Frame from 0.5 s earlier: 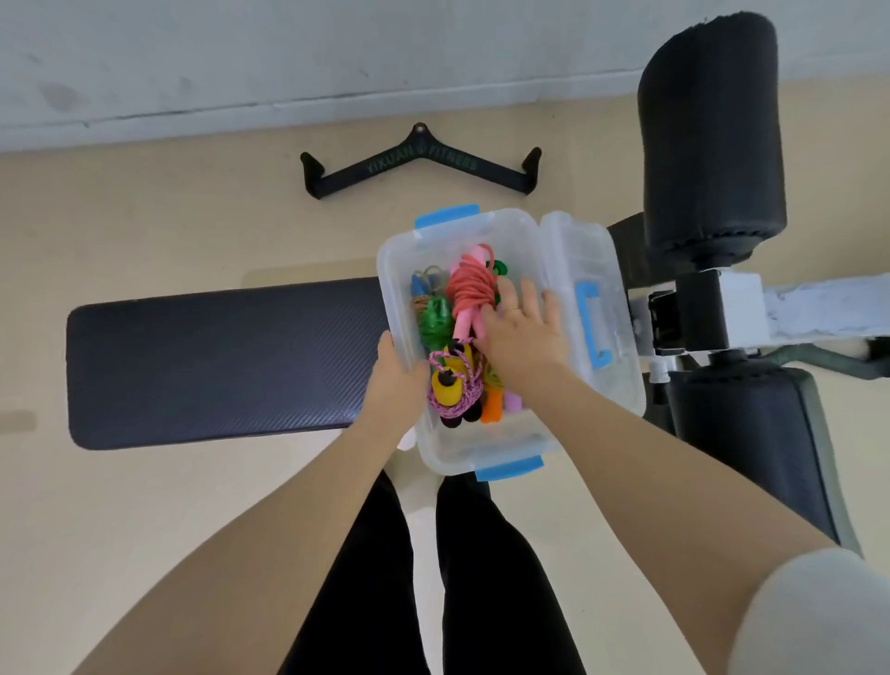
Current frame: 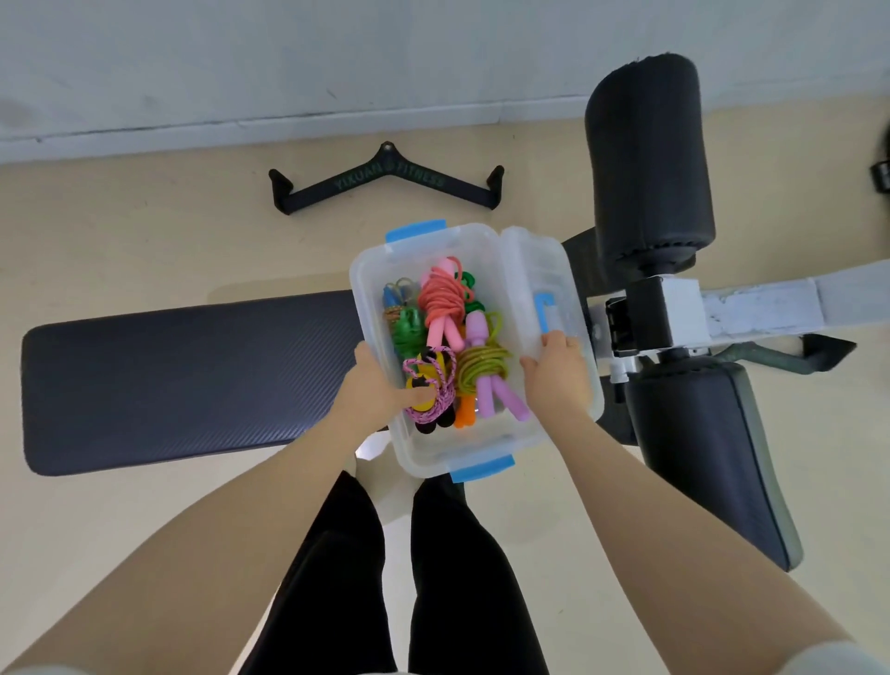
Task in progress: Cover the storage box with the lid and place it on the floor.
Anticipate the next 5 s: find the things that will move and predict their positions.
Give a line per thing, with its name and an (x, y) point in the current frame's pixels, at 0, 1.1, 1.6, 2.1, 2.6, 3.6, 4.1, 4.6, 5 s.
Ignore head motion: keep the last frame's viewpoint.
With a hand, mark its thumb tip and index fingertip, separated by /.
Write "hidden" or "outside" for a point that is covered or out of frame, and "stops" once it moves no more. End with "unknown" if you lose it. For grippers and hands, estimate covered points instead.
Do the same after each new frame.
clear plastic storage box with blue latches: (442, 351) (353, 326) (352, 331) (352, 331) (352, 331) (352, 331) (352, 331) (352, 331) (342, 332)
translucent lid with blue handle: (552, 317) (370, 313) (364, 322) (353, 325) (354, 329) (355, 328) (352, 328) (348, 329) (340, 326)
left hand: (433, 390)/(380, 358) (337, 429)/(348, 426) (282, 307)/(257, 268) (239, 335)/(226, 291) (242, 318)/(226, 296) (247, 315)/(240, 321) (237, 318)/(230, 330) (216, 398)/(213, 378) (76, 463)/(100, 453)
right hand: (528, 356)/(543, 342) (424, 423)/(398, 392) (402, 350)/(403, 331) (456, 321)/(484, 301) (459, 310)/(494, 311) (456, 306)/(499, 293) (460, 318)/(476, 317) (349, 378)/(330, 335) (338, 343)/(335, 319)

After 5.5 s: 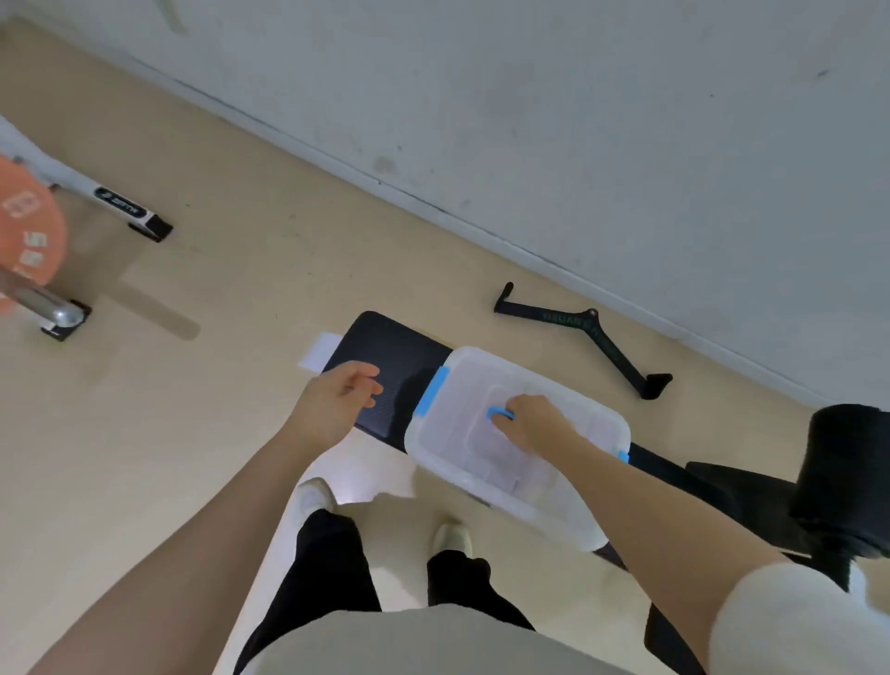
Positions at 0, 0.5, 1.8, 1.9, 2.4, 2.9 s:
clear plastic storage box with blue latches: (515, 448) (296, 312) (337, 183) (337, 183) (308, 137) (341, 187)
translucent lid with blue handle: (517, 443) (298, 306) (338, 180) (338, 180) (309, 134) (341, 184)
left hand: (365, 380)/(380, 373) (73, 220)/(99, 218) (283, 158)/(291, 161) (285, 157)/(292, 160) (267, 117)/(279, 121) (306, 191)/(310, 188)
right hand: (495, 412)/(512, 432) (278, 290)/(294, 300) (339, 179)/(342, 178) (337, 179)/(340, 176) (329, 155)/(330, 156) (358, 231)/(363, 239)

